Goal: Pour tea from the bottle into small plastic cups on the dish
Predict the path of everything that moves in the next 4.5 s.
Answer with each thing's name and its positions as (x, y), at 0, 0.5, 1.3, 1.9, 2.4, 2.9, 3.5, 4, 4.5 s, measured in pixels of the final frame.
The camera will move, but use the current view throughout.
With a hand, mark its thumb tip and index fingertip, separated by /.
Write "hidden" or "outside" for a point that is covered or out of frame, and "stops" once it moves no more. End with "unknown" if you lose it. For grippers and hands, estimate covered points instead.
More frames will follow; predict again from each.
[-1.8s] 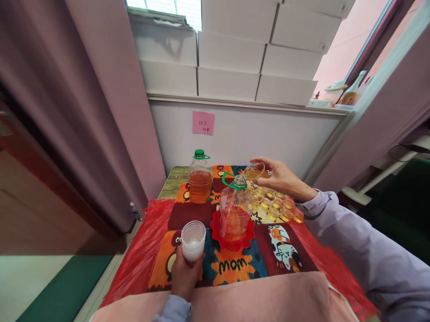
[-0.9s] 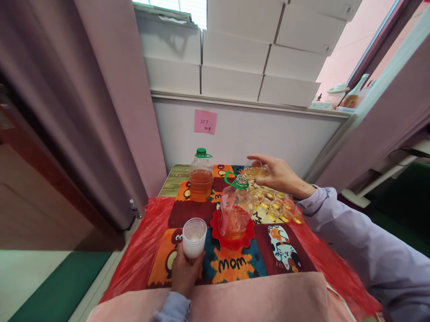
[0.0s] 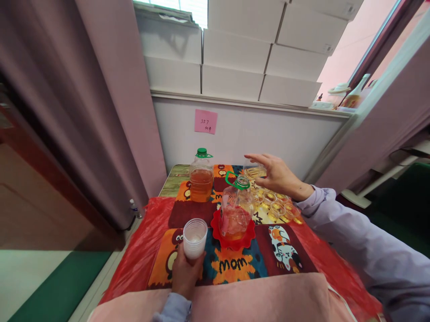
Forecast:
stack of clear plastic cups: (195, 239) (195, 239) (200, 242) (209, 253) (194, 201) (197, 194) stops
small clear plastic cup: (254, 171) (252, 172) (255, 177) (219, 250) hidden hidden hidden hidden hidden
small clear plastic cup: hidden hidden hidden (275, 212) (275, 212) (275, 212) (277, 209) (257, 256) (238, 258)
left hand: (203, 250)/(192, 243) (203, 251)/(191, 246) (204, 252)/(195, 243) (207, 261)/(200, 245) (203, 215)/(191, 211) (205, 209)/(191, 202) (223, 263)/(212, 244) (270, 267)/(257, 245) (251, 266)/(238, 247)
right hand: (255, 179)/(243, 158) (257, 176)/(241, 157) (253, 186)/(249, 162) (209, 278)/(220, 230) (252, 271)/(258, 236) (304, 234)/(307, 225) (274, 213)/(280, 206) (260, 263)/(262, 231) (287, 213)/(294, 204)

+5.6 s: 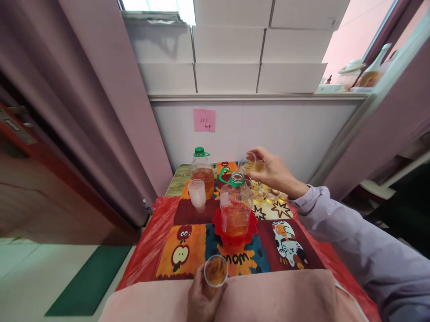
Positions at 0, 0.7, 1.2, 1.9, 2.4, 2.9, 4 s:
small clear plastic cup: (216, 273) (216, 273) (217, 273) (208, 222) (215, 169) (219, 169) (223, 166)
small clear plastic cup: (251, 166) (251, 168) (249, 168) (275, 178) (282, 237) stops
right hand: (249, 175)/(247, 157) (252, 173)/(242, 157) (252, 171)/(237, 156) (266, 185)/(276, 167) (275, 239)/(283, 228) stops

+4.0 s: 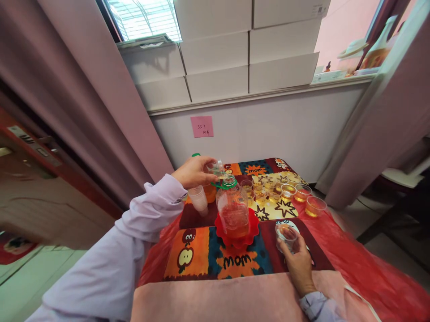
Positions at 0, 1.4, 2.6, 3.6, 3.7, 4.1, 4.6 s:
small clear plastic cup: (214, 171) (214, 226) (197, 249) (200, 251) (200, 251) (213, 252) (230, 248)
small clear plastic cup: (288, 236) (280, 232) (198, 246) (200, 249) (200, 249) (213, 250) hidden
small clear plastic cup: (314, 207) (314, 207) (315, 202) (308, 184) (306, 183) (307, 184) (235, 242)
left hand: (219, 180)/(217, 167) (222, 234)/(211, 217) (210, 248)/(196, 241) unknown
right hand: (280, 238)/(287, 228) (282, 232)/(296, 215) (305, 201)/(319, 200) (316, 188)/(310, 177) (316, 187)/(308, 177) (300, 187)/(310, 172) (232, 266)/(236, 227)

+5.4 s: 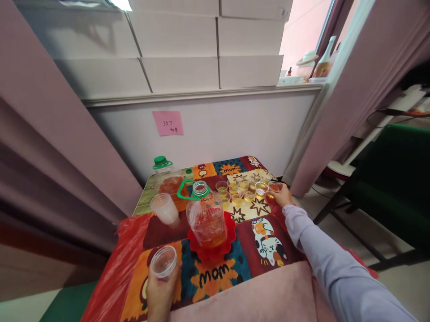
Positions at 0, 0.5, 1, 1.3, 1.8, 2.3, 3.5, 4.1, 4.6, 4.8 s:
small clear plastic cup: (164, 265) (175, 266) (175, 264) (176, 264) (175, 264) (176, 263) (176, 263) (177, 266) (198, 285) (182, 279)
small clear plastic cup: (275, 189) (265, 178) (215, 178) (211, 179) (211, 175) (213, 177) (209, 178) (205, 187) (200, 285) hidden
left hand: (179, 261)/(166, 255) (188, 266)/(176, 257) (186, 267)/(175, 256) (186, 268)/(176, 257) (186, 268)/(176, 256) (186, 268)/(176, 255) (187, 267)/(177, 255) (189, 268)/(179, 258) (212, 290)/(202, 270) (196, 282)/(184, 269)
right hand: (268, 191)/(276, 184) (258, 183)/(267, 170) (209, 190)/(213, 166) (209, 191)/(208, 166) (214, 188)/(206, 163) (216, 185)/(204, 163) (217, 180)/(192, 166) (208, 189)/(197, 164) outside/(197, 264) (236, 243)/(242, 214)

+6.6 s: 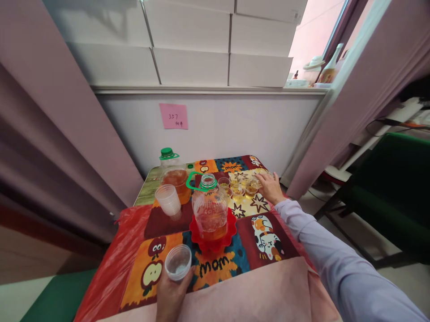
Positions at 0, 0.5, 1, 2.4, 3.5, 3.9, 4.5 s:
small clear plastic cup: (178, 264) (190, 269) (206, 267) (177, 257) stops
small clear plastic cup: (257, 180) (258, 186) (208, 270) hidden hidden hidden hidden
small clear plastic cup: (251, 189) (251, 189) (251, 189) (237, 175) (220, 169) stops
left hand: (193, 265)/(181, 257) (199, 269)/(188, 258) (218, 270)/(208, 259) (189, 261)/(178, 254) stops
right hand: (262, 187)/(255, 176) (254, 190)/(258, 177) (206, 296)/(210, 242) (231, 182)/(232, 167) (224, 180)/(215, 158) (223, 179)/(212, 158) (222, 177)/(208, 157)

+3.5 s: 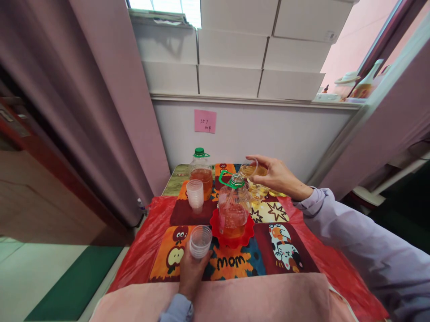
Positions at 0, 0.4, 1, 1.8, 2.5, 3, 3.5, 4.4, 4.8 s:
small clear plastic cup: (200, 243) (200, 243) (200, 243) (200, 243) (220, 259) (194, 245) stops
small clear plastic cup: (249, 168) (252, 169) (250, 171) (246, 169) (231, 249) hidden hidden hidden hidden
small clear plastic cup: hidden hidden hidden hidden (263, 196) (266, 197) (260, 191) (252, 188) (258, 190)
left hand: (210, 249)/(200, 240) (209, 249)/(200, 239) (210, 248)/(200, 241) (210, 249)/(200, 242) (230, 262)/(221, 250) (207, 247)/(195, 241) stops
right hand: (251, 178)/(245, 159) (251, 177)/(243, 158) (250, 176)/(240, 157) (250, 170)/(229, 162) (224, 265)/(227, 230) (261, 196)/(269, 192) (257, 196)/(261, 189) (257, 191)/(249, 183) (259, 193)/(259, 183)

